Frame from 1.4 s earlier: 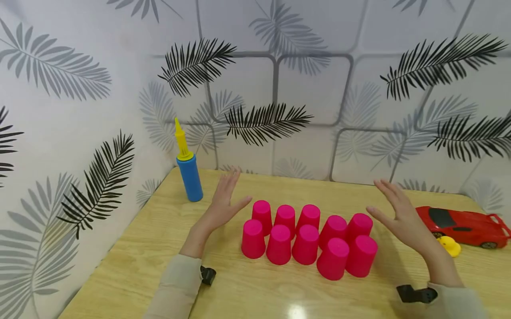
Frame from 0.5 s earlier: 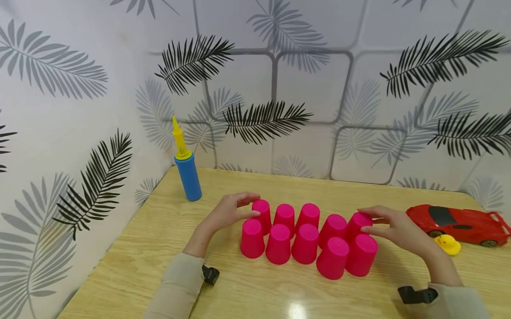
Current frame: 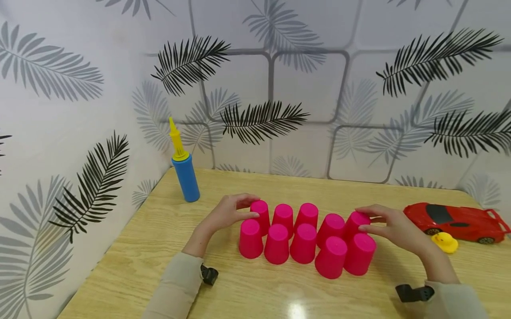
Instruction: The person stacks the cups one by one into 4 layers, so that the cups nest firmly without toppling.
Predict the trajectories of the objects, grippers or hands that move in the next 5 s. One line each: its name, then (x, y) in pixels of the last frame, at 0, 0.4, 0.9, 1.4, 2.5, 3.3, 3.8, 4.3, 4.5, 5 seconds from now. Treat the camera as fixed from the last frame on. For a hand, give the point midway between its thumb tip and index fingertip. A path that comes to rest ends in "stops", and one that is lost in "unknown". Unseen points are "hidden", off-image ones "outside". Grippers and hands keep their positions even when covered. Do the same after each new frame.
pink plastic cup: (259, 216) (259, 216) (260, 203) (271, 188) (282, 192) stops
pink plastic cup: (356, 225) (356, 225) (356, 226) (357, 227) (358, 226) (360, 225) (342, 198) (320, 196) (313, 195) (303, 195)
left hand: (260, 204) (261, 203) (262, 189) (271, 179) (284, 180) (257, 186) (252, 218) (253, 223) stops
right hand: (350, 214) (350, 215) (349, 216) (351, 216) (353, 216) (354, 213) (345, 192) (322, 189) (316, 189) (305, 186)

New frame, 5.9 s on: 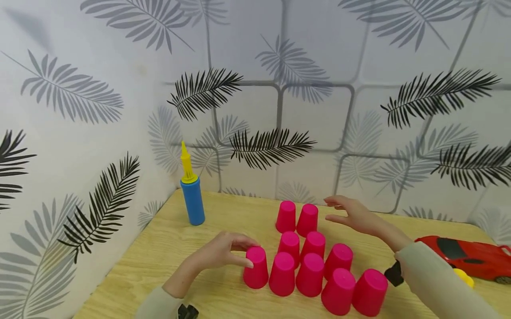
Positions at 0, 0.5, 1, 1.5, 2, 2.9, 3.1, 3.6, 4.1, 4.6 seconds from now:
pink plastic cup: (255, 268) (249, 256) (267, 209) (314, 195) (334, 207) (330, 223) stops
pink plastic cup: (370, 292) (370, 292) (370, 293) (371, 293) (369, 293) (369, 292) (369, 293) (369, 292) (371, 290) (380, 245)
left hand: (258, 248) (252, 236) (264, 197) (308, 185) (331, 199) (331, 213) (330, 210) (330, 209) (311, 193) (286, 214)
right hand: (321, 206) (361, 247) (363, 271) (366, 272) (364, 272) (364, 271) (364, 271) (364, 272) (366, 270) (379, 238)

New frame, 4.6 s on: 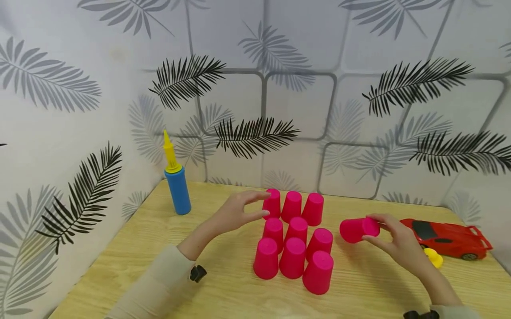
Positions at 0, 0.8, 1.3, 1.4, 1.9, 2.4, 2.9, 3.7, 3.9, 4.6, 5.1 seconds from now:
pink plastic cup: (359, 229) (337, 214) stops
pink plastic cup: (266, 258) (266, 258) (267, 259) (266, 258) (266, 258) (259, 259) (247, 215) (275, 178) (278, 180) (280, 181) (283, 181)
left hand: (270, 202) (265, 240) (268, 240) (268, 241) (267, 240) (262, 239) (245, 201) (269, 171) (273, 172) (279, 171) (283, 170)
right hand: (358, 223) (336, 206) (331, 201) (331, 201) (332, 200) (344, 205) (338, 230) (316, 254) stops

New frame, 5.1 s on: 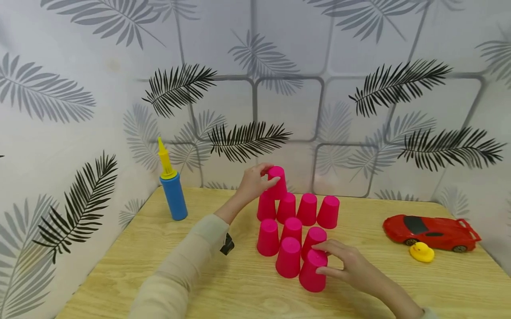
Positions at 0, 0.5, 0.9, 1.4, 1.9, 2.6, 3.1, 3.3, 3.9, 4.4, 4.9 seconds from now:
pink plastic cup: (314, 270) (314, 270) (315, 272) (337, 273) (358, 219) (334, 189) (326, 187) stops
pink plastic cup: (268, 237) (268, 237) (268, 237) (268, 237) (268, 237) (265, 237) (266, 237) (265, 237) (265, 236) (266, 236) (262, 228)
left hand: (276, 172) (278, 172) (271, 169) (257, 184) (266, 214) (269, 221) (269, 221) (268, 221) (268, 221) (268, 222) (263, 214)
right hand: (310, 253) (310, 252) (312, 254) (332, 255) (362, 212) (337, 181) (325, 177) (322, 176) (320, 176) (332, 180) (333, 211)

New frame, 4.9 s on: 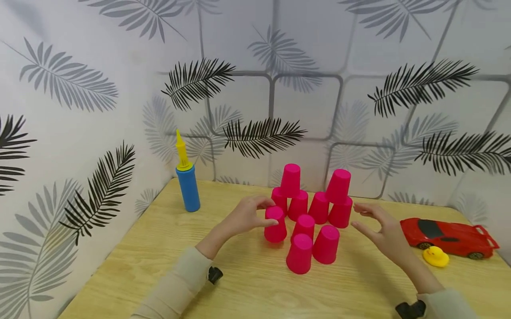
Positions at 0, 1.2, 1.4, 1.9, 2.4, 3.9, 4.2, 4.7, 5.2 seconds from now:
pink plastic cup: (275, 224) (316, 176) (318, 178) (313, 181) stops
pink plastic cup: (326, 245) (335, 258) (335, 258) (336, 257) (336, 257) (364, 191) (360, 163) (344, 154) (335, 156)
left hand: (276, 210) (315, 169) (317, 171) (315, 173) (316, 174) (297, 204) (298, 228) (299, 237) (299, 237)
right hand: (347, 211) (333, 240) (333, 241) (334, 241) (333, 241) (371, 185) (367, 158) (346, 144) (336, 145)

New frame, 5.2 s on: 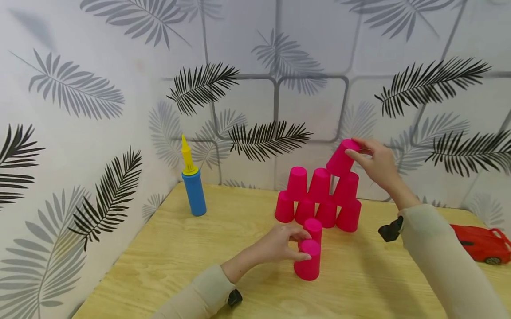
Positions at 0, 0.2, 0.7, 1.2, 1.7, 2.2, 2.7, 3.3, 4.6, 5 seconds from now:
pink plastic cup: (307, 260) (307, 259) (307, 258) (305, 262) (276, 209) (283, 161) (301, 156) (309, 155) stops
pink plastic cup: (312, 232) (312, 232) (312, 232) (312, 232) (312, 232) (312, 232) (314, 239) (314, 240) (339, 218) (360, 180)
left hand: (307, 241) (307, 242) (306, 242) (303, 244) (271, 194) (272, 155) (293, 149) (307, 145) (289, 165) (284, 188)
right hand: (343, 147) (340, 147) (336, 147) (347, 144) (336, 195) (313, 220) (312, 227) (313, 228) (339, 207) (363, 174)

